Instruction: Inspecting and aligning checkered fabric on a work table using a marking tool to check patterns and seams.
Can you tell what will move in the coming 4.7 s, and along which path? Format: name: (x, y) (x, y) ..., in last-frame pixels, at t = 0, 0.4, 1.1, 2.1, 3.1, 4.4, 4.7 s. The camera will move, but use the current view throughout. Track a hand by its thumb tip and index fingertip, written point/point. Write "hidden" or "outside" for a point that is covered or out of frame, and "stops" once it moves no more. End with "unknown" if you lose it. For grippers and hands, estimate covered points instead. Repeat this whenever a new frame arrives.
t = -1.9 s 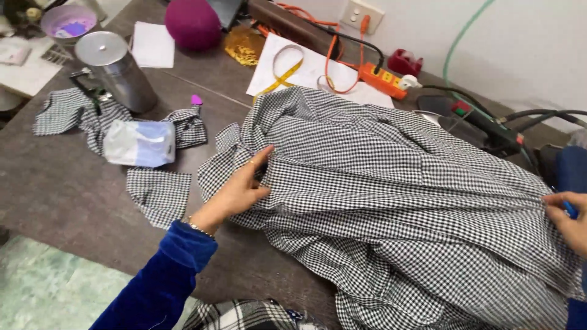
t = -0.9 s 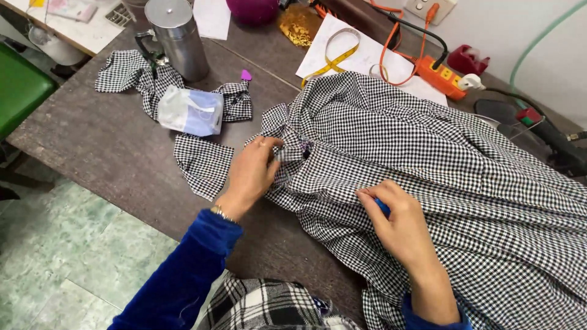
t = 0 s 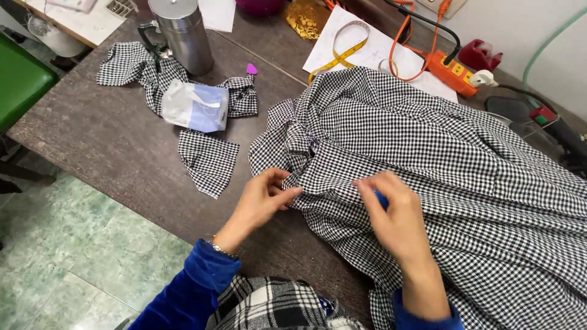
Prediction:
black-and-white checkered garment: (436, 192) (437, 195) (447, 204) (476, 221) (478, 229) (453, 225) (447, 225)
small blue marking tool: (382, 200) (338, 148) (414, 179) (488, 202) (511, 222) (466, 187) (459, 226)
left hand: (297, 190)/(290, 180) (293, 188)/(289, 186) (340, 263)/(329, 262) (289, 182)/(294, 171) (327, 184)/(326, 177) (267, 92)/(269, 80) (255, 108)/(249, 94)
right hand: (356, 185)/(352, 189) (324, 148)/(328, 143) (393, 175)/(389, 166) (481, 209)/(473, 210) (482, 201)/(477, 193) (437, 164)/(435, 159) (428, 199)/(422, 203)

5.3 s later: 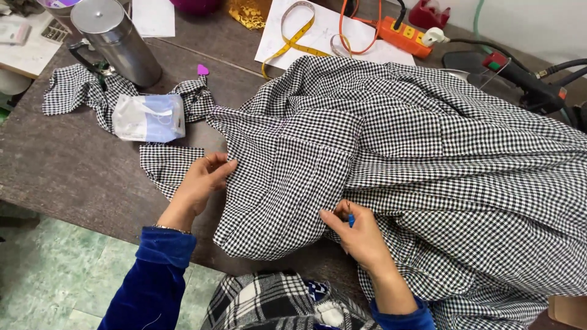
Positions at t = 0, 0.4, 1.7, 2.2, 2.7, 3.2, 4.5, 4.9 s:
black-and-white checkered garment: (408, 179) (412, 174) (398, 170) (406, 172) (408, 163) (406, 156) (415, 190) (414, 192)
small blue marking tool: (351, 220) hidden (415, 181) (433, 186) (393, 186) (514, 226) (525, 212) (511, 215)
left hand: (235, 160)/(231, 159) (225, 163)/(222, 162) (224, 114)/(233, 111) (268, 95)/(292, 87) (260, 56)/(280, 53) (188, 3)/(194, 4) (238, 96)/(241, 89) (236, 98)/(242, 92)
right hand: (324, 211)/(332, 220) (350, 206)/(366, 218) (390, 176)/(387, 171) (410, 191)/(415, 185) (380, 187)/(381, 174) (499, 196)/(500, 201) (506, 189)/(513, 187) (494, 191)/(501, 191)

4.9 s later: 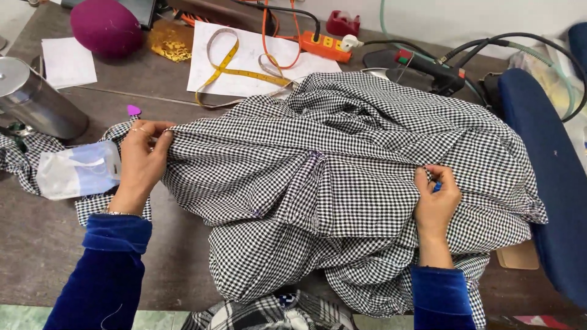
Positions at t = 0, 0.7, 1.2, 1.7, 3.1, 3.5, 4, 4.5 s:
small blue marking tool: (437, 186) (433, 188) (433, 188) (432, 189) (414, 199) (411, 199) stops
left hand: (168, 133)/(172, 125) (165, 134)/(172, 126) (155, 137)/(164, 131) (171, 142)/(169, 128) (175, 165)/(177, 164) stops
right hand: (419, 169)/(425, 168) (417, 170)/(422, 170) (416, 170)/(421, 171) (416, 170)/(421, 171) (409, 181)/(411, 184) (408, 182)/(408, 185) stops

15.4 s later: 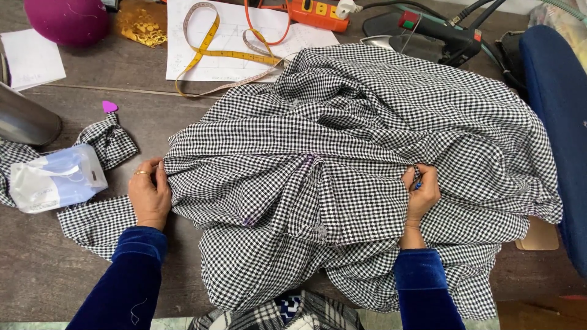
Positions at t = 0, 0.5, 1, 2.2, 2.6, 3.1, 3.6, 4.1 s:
left hand: (161, 163)/(163, 162) (161, 163)/(163, 162) (161, 163)/(162, 162) (160, 162)/(163, 161) (160, 162)/(163, 161) (161, 162)/(163, 160) (302, 203)/(301, 190) (346, 214)/(341, 187)

